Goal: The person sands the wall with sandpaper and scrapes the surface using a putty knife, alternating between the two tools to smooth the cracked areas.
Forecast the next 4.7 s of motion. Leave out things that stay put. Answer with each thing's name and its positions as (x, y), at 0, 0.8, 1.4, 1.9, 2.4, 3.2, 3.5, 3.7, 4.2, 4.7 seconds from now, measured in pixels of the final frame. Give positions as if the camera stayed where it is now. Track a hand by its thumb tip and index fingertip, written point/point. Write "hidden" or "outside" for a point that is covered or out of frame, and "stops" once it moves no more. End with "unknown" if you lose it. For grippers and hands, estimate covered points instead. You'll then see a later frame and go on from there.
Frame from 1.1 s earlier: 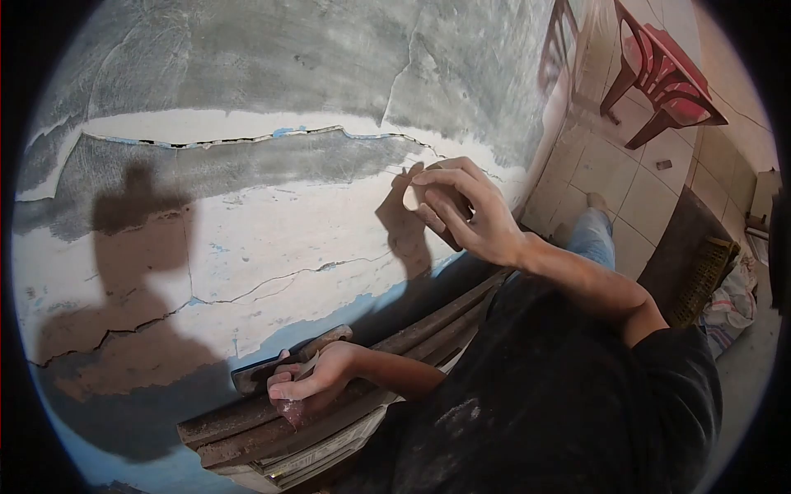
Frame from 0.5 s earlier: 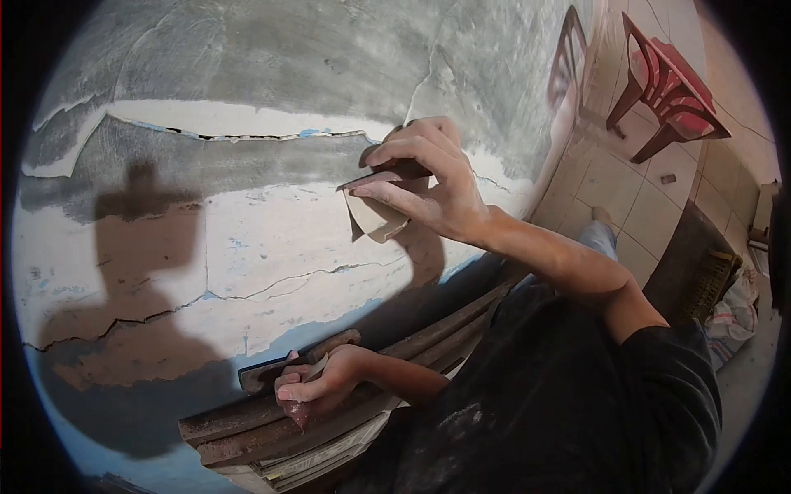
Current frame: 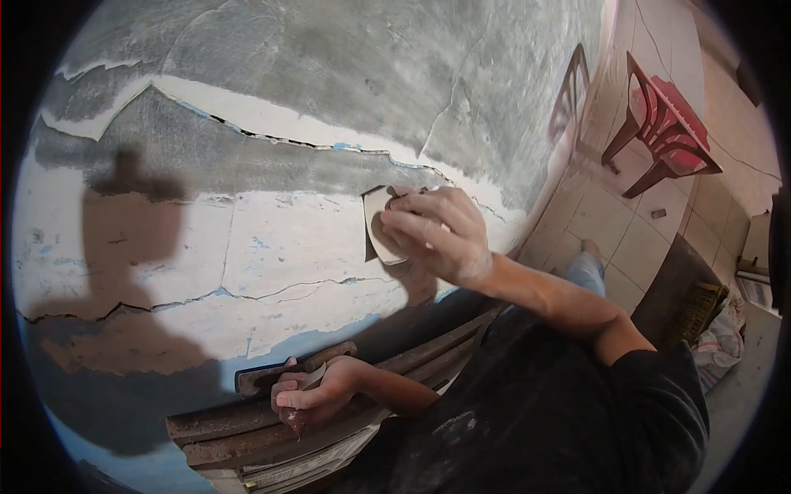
folded sandpaper sheet: (391, 225) (365, 220) (337, 219) (381, 224) (343, 185) (317, 219) (296, 213) (326, 232) (313, 202) (330, 238)
left hand: (274, 401)/(300, 388) (275, 407)/(298, 389) (278, 404)/(299, 390) (279, 407)/(296, 391) (290, 403)/(297, 386) (285, 406)/(291, 390) (292, 405)/(298, 390) (294, 404)/(304, 390) (295, 384)/(277, 399) (294, 400)/(304, 388)
right hand: (397, 231)/(393, 214) (368, 267)/(340, 238) (355, 276)/(323, 239) (379, 270)/(359, 216) (353, 249)/(326, 183) (343, 287)/(301, 231) (325, 278)/(282, 213) (342, 283)/(311, 217) (331, 271)/(305, 192) (346, 288)/(310, 223)

